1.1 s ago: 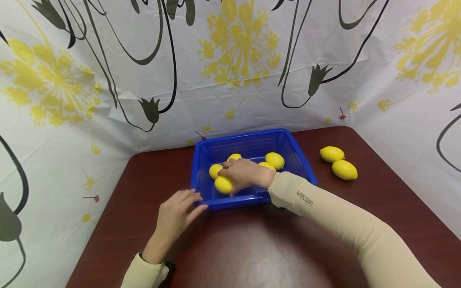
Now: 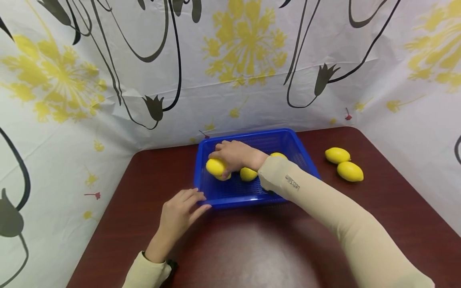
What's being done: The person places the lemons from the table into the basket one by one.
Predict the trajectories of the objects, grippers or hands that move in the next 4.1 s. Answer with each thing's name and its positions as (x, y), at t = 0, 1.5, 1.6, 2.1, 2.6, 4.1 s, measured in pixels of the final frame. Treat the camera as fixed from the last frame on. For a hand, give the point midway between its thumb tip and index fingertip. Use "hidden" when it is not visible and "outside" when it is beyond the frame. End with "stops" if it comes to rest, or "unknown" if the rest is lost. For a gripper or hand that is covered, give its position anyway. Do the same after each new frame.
right hand: (219, 169) (226, 165) (225, 166) (225, 167) (226, 163) (278, 131)

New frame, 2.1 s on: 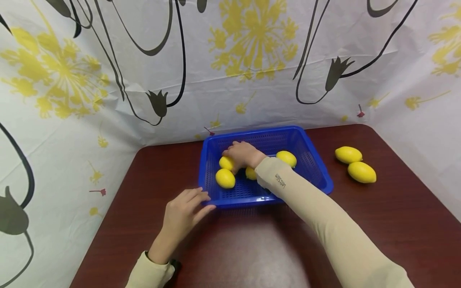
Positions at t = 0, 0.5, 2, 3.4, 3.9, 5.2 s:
yellow lemon: (349, 155) (349, 155) (349, 155) (350, 155) (348, 154) (354, 143)
right hand: (230, 166) (231, 161) (288, 129) (355, 154) (349, 157) (358, 146)

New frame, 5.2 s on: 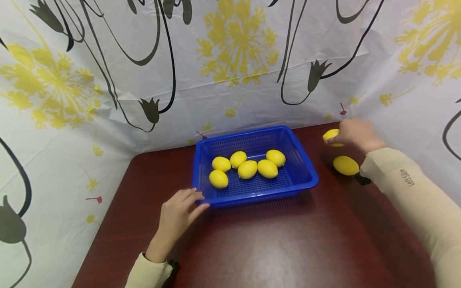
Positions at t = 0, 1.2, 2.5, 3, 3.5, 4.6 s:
yellow lemon: (333, 138) (299, 117) (255, 145) (255, 151) (255, 152) (255, 157)
right hand: (339, 141) (302, 120) (260, 149) (258, 153) (258, 155) (258, 159)

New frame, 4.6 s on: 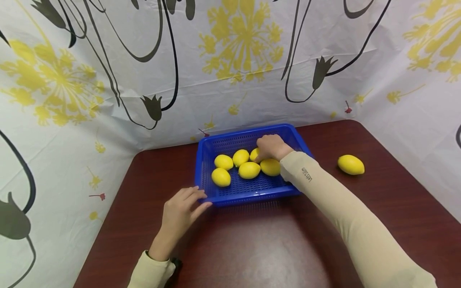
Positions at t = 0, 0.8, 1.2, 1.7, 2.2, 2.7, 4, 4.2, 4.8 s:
yellow lemon: (351, 165) (351, 165) (351, 165) (351, 165) (351, 165) (351, 165) (352, 161) (352, 157) (342, 144)
right hand: (261, 157) (264, 148) (266, 134) (276, 125) (319, 117) (343, 143) (351, 161) (351, 158) (341, 146)

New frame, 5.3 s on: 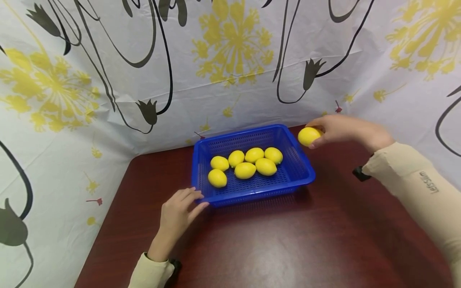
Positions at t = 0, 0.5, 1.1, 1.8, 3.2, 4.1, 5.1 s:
yellow lemon: (310, 137) (291, 134) (264, 129) (237, 129) (226, 150) (228, 153) (227, 158)
right hand: (310, 139) (291, 136) (265, 131) (237, 131) (227, 150) (231, 155) (230, 160)

